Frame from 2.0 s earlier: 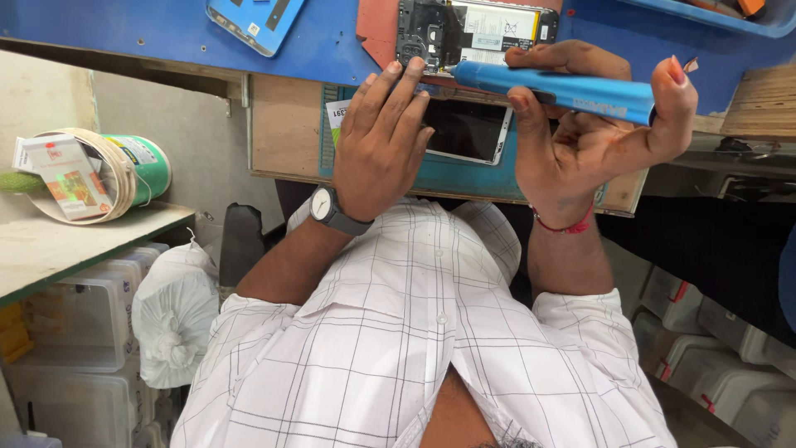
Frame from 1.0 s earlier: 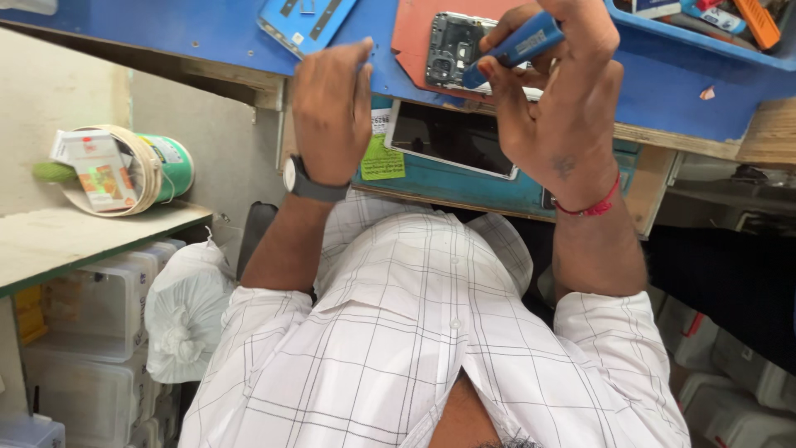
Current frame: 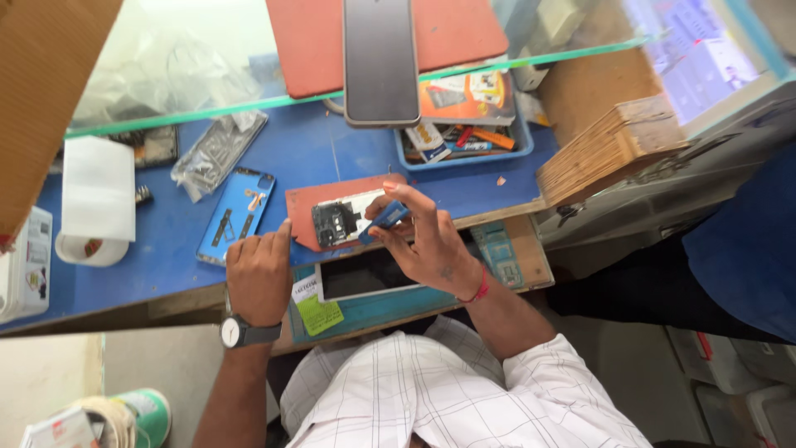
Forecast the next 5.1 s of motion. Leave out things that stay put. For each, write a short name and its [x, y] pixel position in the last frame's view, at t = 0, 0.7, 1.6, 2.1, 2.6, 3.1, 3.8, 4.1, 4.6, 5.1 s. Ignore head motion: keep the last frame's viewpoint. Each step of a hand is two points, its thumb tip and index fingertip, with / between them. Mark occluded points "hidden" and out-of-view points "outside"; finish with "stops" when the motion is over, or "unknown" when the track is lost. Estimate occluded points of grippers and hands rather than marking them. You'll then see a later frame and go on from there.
blue electric screwdriver: [386, 218] [395, 230] [428, 243] [428, 250] [431, 249] [436, 256] [471, 191] [500, 190] [491, 199] [474, 197]
left hand: [278, 251]/[287, 223] [285, 236]/[286, 215] [332, 264]/[329, 256] [339, 263]/[334, 256] [343, 261]/[338, 257] [357, 271]/[350, 266] [360, 263]/[341, 228] [379, 241]/[376, 203] [376, 246]/[407, 221] [375, 242]/[402, 218]
right hand: [376, 232]/[390, 187] [384, 239]/[402, 192] [423, 253]/[487, 211] [424, 259]/[484, 223] [426, 258]/[485, 222] [427, 266]/[491, 230] [459, 188]/[547, 186] [483, 188]/[569, 189] [474, 198]/[551, 193] [458, 201]/[524, 186]

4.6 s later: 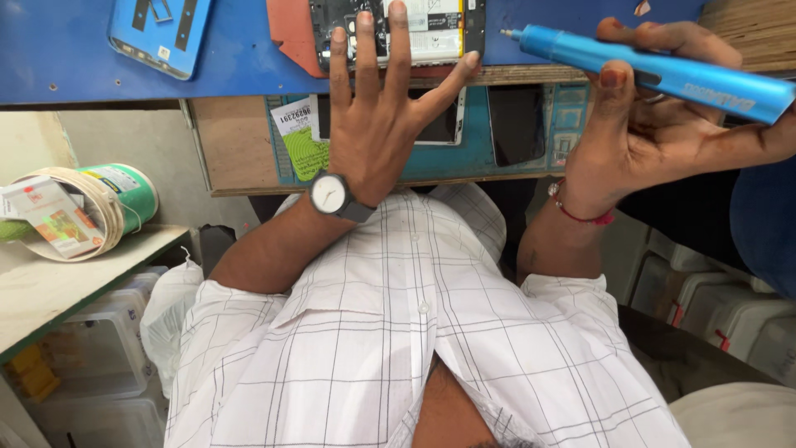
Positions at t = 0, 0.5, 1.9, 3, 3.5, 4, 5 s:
blue electric screwdriver: [649, 70] [627, 63] outside [566, 145] [551, 149] [550, 152] [587, 74]
left hand: [403, 85]/[464, 60] [404, 80]/[458, 52] [262, 43]/outside [369, 130]/[367, 115] [373, 127]/[367, 112] [381, 130]/[376, 115] [418, 107]/[445, 35]
right hand: [612, 55]/outside [582, 55]/[769, 77] [564, 3]/outside [551, 156]/[728, 91] [534, 157]/[701, 121] [527, 161]/[682, 122] [550, 66]/[721, 75]

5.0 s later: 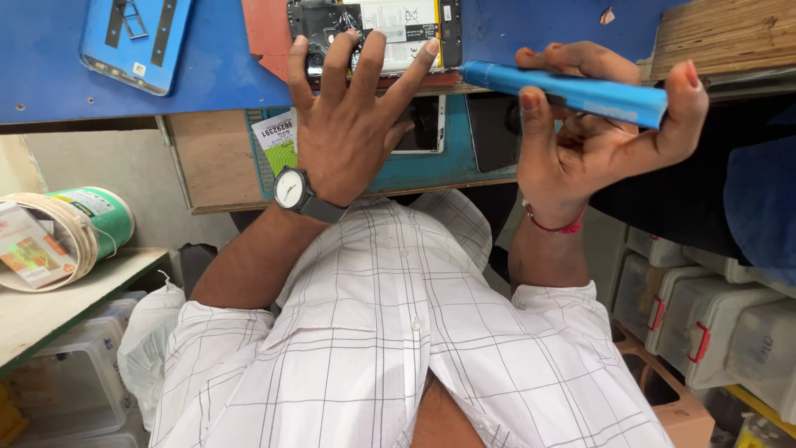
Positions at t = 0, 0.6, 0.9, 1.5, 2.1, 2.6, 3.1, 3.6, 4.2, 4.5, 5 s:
blue electric screwdriver: [562, 91] [563, 82] [546, 75] [524, 41] [562, 26] outside [446, 2] [485, 51] [514, 91] [522, 105] [584, 102]
left hand: [402, 123]/[426, 55] [400, 113]/[420, 52] [405, 118]/[424, 47] [401, 99]/[422, 43] [406, 139]/[395, 52] [387, 200]/[387, 161] [247, 98]/[270, 70] [314, 100]/[328, 88] [363, 135]/[369, 128] [391, 157]/[391, 133] [384, 102]/[360, 17]
right hand: [527, 84]/[681, 91] [525, 76]/[683, 70] [507, 69]/[634, 53] [492, 27]/outside [507, 11]/outside outside [464, 0]/outside [501, 54]/outside [513, 89]/[628, 41] [526, 98]/[636, 48] [569, 107]/[697, 71]

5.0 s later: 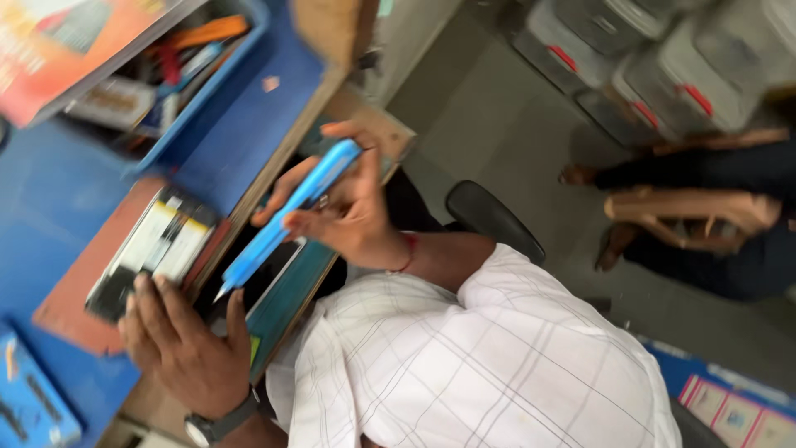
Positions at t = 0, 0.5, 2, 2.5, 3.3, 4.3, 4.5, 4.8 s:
blue electric screwdriver: [291, 214] [304, 208] [116, 266] [109, 286] [25, 363] [240, 129] [226, 133] [225, 139]
left hand: [235, 291]/[159, 281] [250, 281]/[163, 282] [217, 281]/[175, 267] [220, 280]/[178, 263] [222, 292]/[173, 273] [235, 264]/[173, 254] [233, 264]/[168, 253] [231, 263]/[167, 251]
right hand: [293, 219]/[325, 130] [306, 219]/[354, 120] [130, 269]/[80, 215] [127, 280]/[64, 250] [60, 349]/outside [234, 128]/[261, 37] [225, 128]/[241, 44] [219, 137]/[237, 47]

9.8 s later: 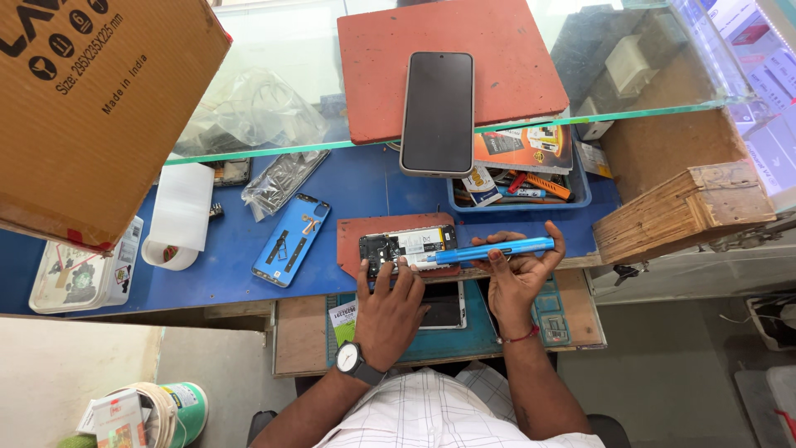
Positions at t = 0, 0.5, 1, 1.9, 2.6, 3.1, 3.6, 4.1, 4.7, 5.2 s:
blue electric screwdriver: [493, 250] [493, 251] [492, 251] [491, 251] [501, 253] [511, 251] [496, 251] stops
right hand: [493, 249]/[543, 221] [493, 250]/[544, 221] [492, 249]/[544, 222] [492, 249]/[544, 222] [497, 251]/[554, 230] [505, 254]/[568, 230] [494, 252]/[549, 225] stops

